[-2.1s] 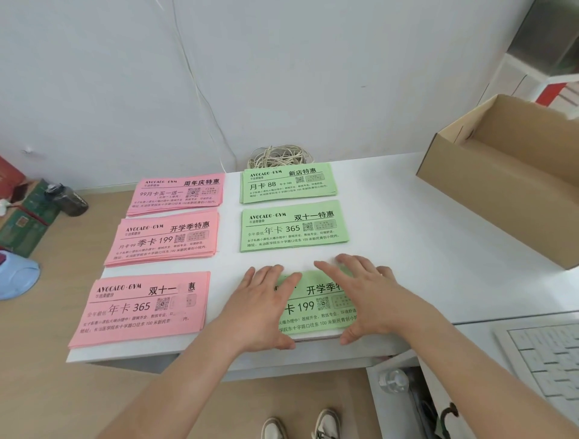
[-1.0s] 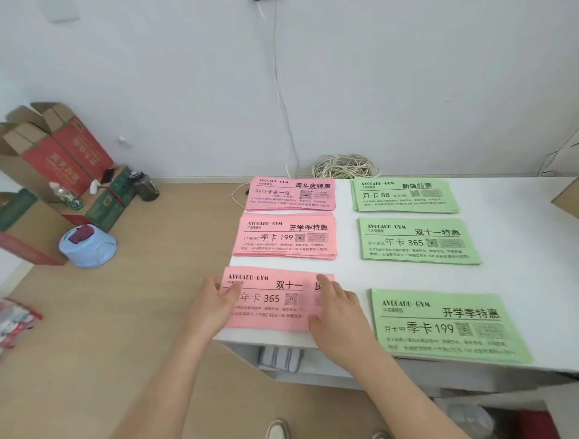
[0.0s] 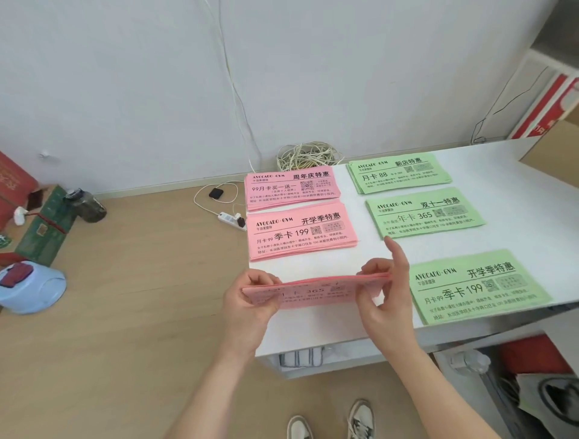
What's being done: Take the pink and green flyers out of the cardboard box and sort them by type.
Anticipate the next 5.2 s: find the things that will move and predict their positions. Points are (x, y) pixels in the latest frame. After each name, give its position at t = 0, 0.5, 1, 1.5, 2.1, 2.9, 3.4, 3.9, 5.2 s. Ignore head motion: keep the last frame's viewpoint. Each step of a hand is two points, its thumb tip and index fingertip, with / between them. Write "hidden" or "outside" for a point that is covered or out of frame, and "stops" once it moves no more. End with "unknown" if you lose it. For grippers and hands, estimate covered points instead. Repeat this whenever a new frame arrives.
pink 365 annual-card flyer stack: (315, 290) (320, 286) (317, 291) (318, 304) (312, 310) (317, 315) stops
pink 199 season-card flyer stack: (300, 230) (300, 230) (300, 230) (300, 230) (300, 230) (300, 230) (285, 238) (297, 207) (301, 221)
left hand: (282, 301)/(273, 288) (272, 302)/(278, 289) (264, 310)/(262, 274) (318, 343)/(314, 278) (310, 345)/(314, 278) (262, 240)/(248, 220) (249, 249)/(250, 237) (265, 222)/(254, 199) (265, 235)/(261, 212)
right hand: (360, 285)/(383, 237) (371, 284)/(392, 243) (369, 286)/(366, 276) (367, 299)/(369, 274) (357, 343)/(336, 269) (345, 237)/(351, 215) (315, 244)/(327, 210) (328, 200)/(354, 147) (335, 221)/(341, 205)

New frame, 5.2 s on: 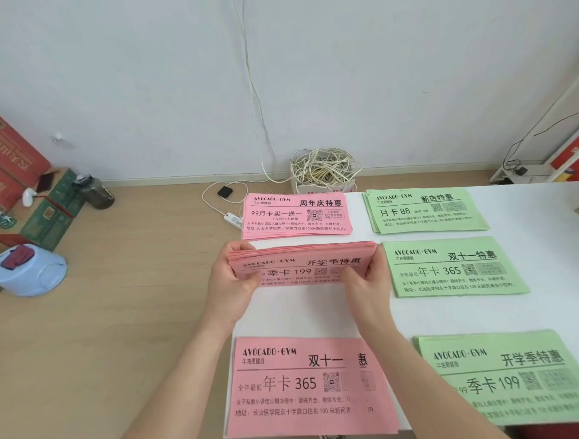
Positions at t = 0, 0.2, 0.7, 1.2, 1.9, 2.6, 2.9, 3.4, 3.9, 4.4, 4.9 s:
pink 199 season-card flyer stack: (301, 264) (300, 264) (304, 267) (300, 274) (297, 273) (301, 282) stops
pink anniversary flyer stack: (297, 215) (297, 215) (297, 215) (297, 215) (297, 215) (297, 215) (297, 215) (287, 207) (292, 192) (291, 194) (291, 202)
left hand: (257, 277)/(254, 252) (253, 279)/(250, 252) (242, 286)/(246, 283) (239, 289)/(236, 270) (253, 293)/(248, 272) (226, 249)/(226, 228) (264, 216)/(261, 213) (247, 204)/(247, 189) (260, 206)/(255, 178) (264, 198)/(254, 181) (251, 212)/(255, 200)
right hand: (342, 271)/(351, 254) (343, 270)/(354, 257) (359, 280)/(360, 276) (355, 285)/(345, 270) (331, 298)/(354, 246) (345, 244)/(358, 212) (342, 216)/(348, 192) (330, 212)/(335, 182) (338, 194)/(349, 150) (335, 194)/(328, 175) (338, 203)/(330, 179)

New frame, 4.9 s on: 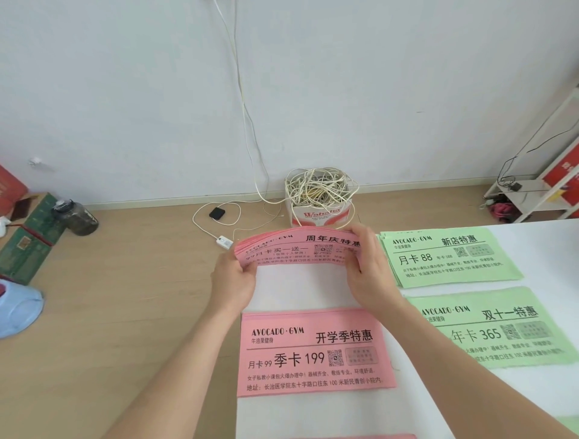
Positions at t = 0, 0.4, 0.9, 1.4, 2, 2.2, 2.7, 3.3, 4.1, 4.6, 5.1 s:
pink anniversary flyer stack: (297, 247) (303, 262) (301, 263) (302, 262) (302, 265) (302, 264) (278, 263) stops
green 88 monthly-card flyer stack: (450, 257) (450, 257) (450, 257) (450, 257) (450, 257) (450, 257) (450, 257) (441, 248) (475, 220) (474, 236) (464, 240)
left hand: (252, 263)/(255, 248) (251, 282)/(238, 251) (273, 289)/(259, 258) (280, 297)/(279, 234) (280, 296)/(301, 241) (283, 297)/(301, 229) (397, 263)/(391, 233) (416, 274)/(394, 206) (430, 228)/(442, 207) (435, 243)/(444, 226) (414, 253)/(428, 235)
right hand: (353, 254)/(343, 227) (357, 263)/(347, 220) (343, 258)/(356, 224) (335, 286)/(349, 229) (338, 284)/(350, 239) (339, 283)/(352, 234) (517, 264)/(518, 238) (482, 268)/(493, 235) (516, 220)/(537, 177) (522, 239)/(522, 208) (510, 242)/(523, 226)

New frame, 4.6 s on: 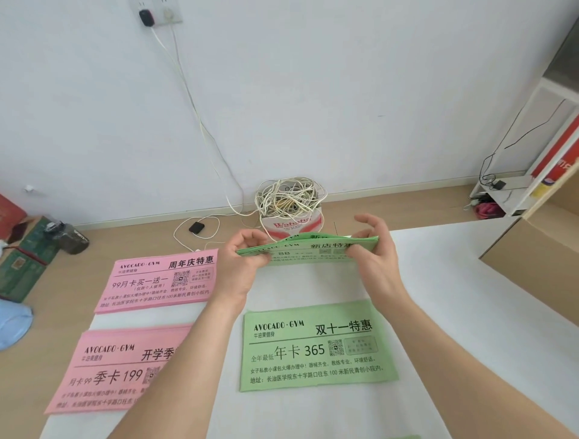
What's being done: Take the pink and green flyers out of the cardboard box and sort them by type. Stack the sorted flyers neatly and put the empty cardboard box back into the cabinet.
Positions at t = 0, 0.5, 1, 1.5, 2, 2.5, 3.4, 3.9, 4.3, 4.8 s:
green 88 monthly-card flyer stack: (307, 249) (305, 252) (303, 257) (300, 269) stops
open brown cardboard box: (541, 253) (541, 253) (541, 253) (541, 253) (541, 253) (541, 253) (541, 253) (541, 253) outside outside
left hand: (272, 257)/(269, 240) (260, 267)/(260, 249) (250, 269)/(247, 238) (281, 297)/(289, 248) (284, 295)/(296, 247) (299, 343)/(309, 271) (292, 389)/(306, 301) (367, 341)/(380, 336) (523, 314)/(505, 274) (449, 225)/(426, 172)
right hand: (351, 250)/(351, 218) (355, 252)/(355, 236) (351, 259)/(347, 236) (346, 267)/(345, 253) (329, 287)/(316, 231) (342, 355)/(319, 267) (355, 388)/(322, 304) (489, 311)/(498, 255) outside outside

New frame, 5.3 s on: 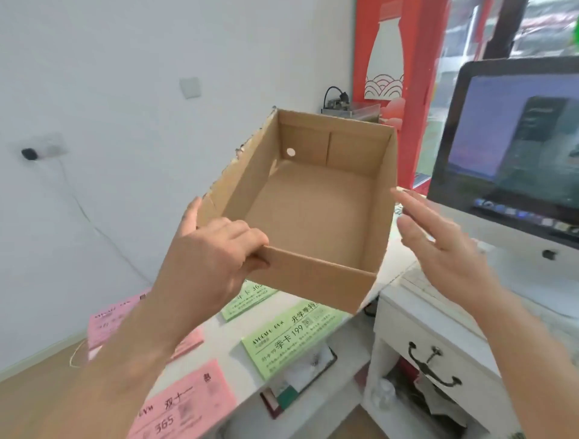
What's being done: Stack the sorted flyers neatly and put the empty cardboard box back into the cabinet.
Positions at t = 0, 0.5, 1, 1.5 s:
open brown cardboard box: (303, 208) outside outside outside
left hand: (263, 252)/(257, 246) outside outside outside
right hand: (399, 218)/(382, 194) outside outside outside

